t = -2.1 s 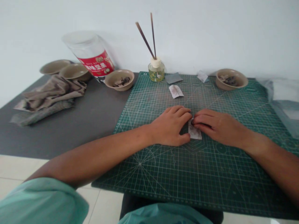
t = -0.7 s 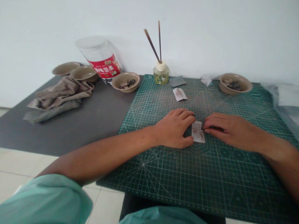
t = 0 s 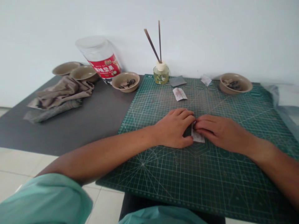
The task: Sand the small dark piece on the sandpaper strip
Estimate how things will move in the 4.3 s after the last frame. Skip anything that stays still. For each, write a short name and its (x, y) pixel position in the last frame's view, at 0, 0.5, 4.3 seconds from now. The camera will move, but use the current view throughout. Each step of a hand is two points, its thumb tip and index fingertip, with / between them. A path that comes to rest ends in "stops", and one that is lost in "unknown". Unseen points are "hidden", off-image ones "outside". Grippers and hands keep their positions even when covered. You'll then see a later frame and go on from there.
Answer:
small dark piece: (195, 126) (199, 125) (211, 109)
left hand: (192, 138)/(195, 122) (191, 137)/(195, 123) (210, 113)/(213, 104)
right hand: (202, 130)/(196, 132) (202, 129)/(199, 132) (216, 107)/(211, 110)

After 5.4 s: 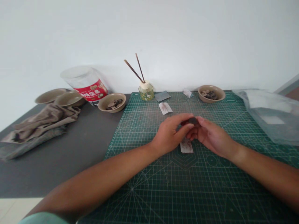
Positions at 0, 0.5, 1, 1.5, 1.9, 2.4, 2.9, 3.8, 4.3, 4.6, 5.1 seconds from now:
small dark piece: (193, 121) (190, 125) (191, 126) (195, 122) (192, 123) (192, 125) (192, 127) (192, 129) (192, 130) (192, 131) (193, 126)
left hand: (191, 125)/(194, 117) (194, 130)/(195, 124) (193, 118)/(193, 126) (186, 120)/(184, 123) (189, 127)/(192, 119) (195, 131)/(197, 121) (194, 133)/(197, 124) (195, 135)/(198, 126) (193, 131)/(195, 130) (191, 127)/(193, 130) (190, 130)/(193, 121)
right hand: (197, 117)/(188, 126) (194, 123)/(187, 126) (194, 126)/(187, 128) (199, 120)/(189, 122) (196, 120)/(187, 124) (197, 123)/(189, 128) (196, 125)/(186, 125) (196, 127)/(188, 127) (194, 129)/(186, 128) (194, 131)/(187, 131) (197, 125)/(187, 124)

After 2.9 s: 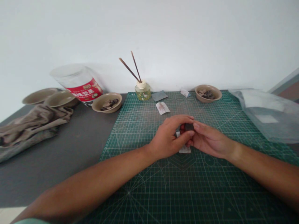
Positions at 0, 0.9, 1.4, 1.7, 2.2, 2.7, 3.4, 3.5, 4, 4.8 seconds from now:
small dark piece: (189, 127) (190, 129) (190, 131) (190, 132) (190, 126) (190, 126) (188, 130) (189, 132) (188, 134) (189, 126)
left hand: (192, 133)/(194, 124) (192, 136)/(196, 126) (191, 132)/(192, 130) (189, 127)/(191, 130) (187, 131)/(191, 121) (188, 132)/(191, 122) (191, 132)/(193, 128) (191, 130)/(193, 130) (189, 125)/(194, 125) (189, 133)/(190, 121)
right hand: (193, 125)/(184, 125) (194, 127)/(185, 127) (192, 129)/(183, 128) (191, 131)/(184, 131) (194, 125)/(185, 124) (194, 123)/(184, 126) (192, 130)/(184, 127) (192, 130)/(185, 128) (192, 135)/(184, 131) (193, 126)/(182, 124)

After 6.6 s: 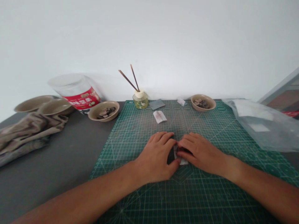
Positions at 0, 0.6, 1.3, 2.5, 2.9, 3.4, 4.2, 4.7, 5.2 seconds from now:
right hand: (178, 152)/(179, 152) (183, 153)/(180, 157) (183, 152)/(181, 155) (182, 156)/(179, 158) (183, 157)/(182, 161) (185, 152)/(184, 156) (183, 149)/(181, 152) (183, 154)/(181, 158) (183, 152)/(183, 155)

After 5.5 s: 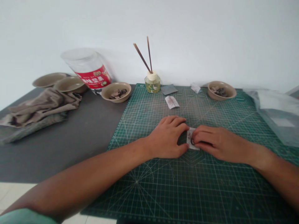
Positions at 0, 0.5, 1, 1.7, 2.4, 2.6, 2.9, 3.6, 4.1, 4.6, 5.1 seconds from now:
small dark piece: (192, 141) (189, 131) (193, 135) (189, 137) (195, 142) (191, 131) (187, 132) (188, 138) (187, 133) (191, 132) (195, 133)
right hand: (195, 141)/(193, 145) (195, 135)/(191, 137) (196, 138)/(195, 142) (194, 139)/(191, 143) (195, 143)/(196, 146) (196, 136)/(194, 138) (194, 136)/(191, 137) (192, 139)/(190, 142) (193, 137)/(190, 139) (195, 136)/(194, 138) (197, 137)/(196, 139)

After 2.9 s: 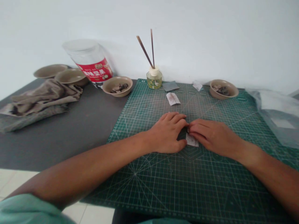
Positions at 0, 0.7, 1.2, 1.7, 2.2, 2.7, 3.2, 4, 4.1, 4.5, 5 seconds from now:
small dark piece: (188, 130) (189, 136) (188, 132) (192, 130) (195, 132) (198, 138) (191, 138) (190, 135) (191, 128) stops
right hand: (195, 134)/(192, 136) (192, 137)/(190, 140) (193, 136)/(190, 137) (195, 134)/(194, 136) (197, 136)/(196, 138) (199, 140)/(199, 144) (196, 139)/(194, 143) (196, 137)/(192, 140) (197, 133)/(193, 134) (198, 134)/(194, 136) (198, 133)/(194, 137)

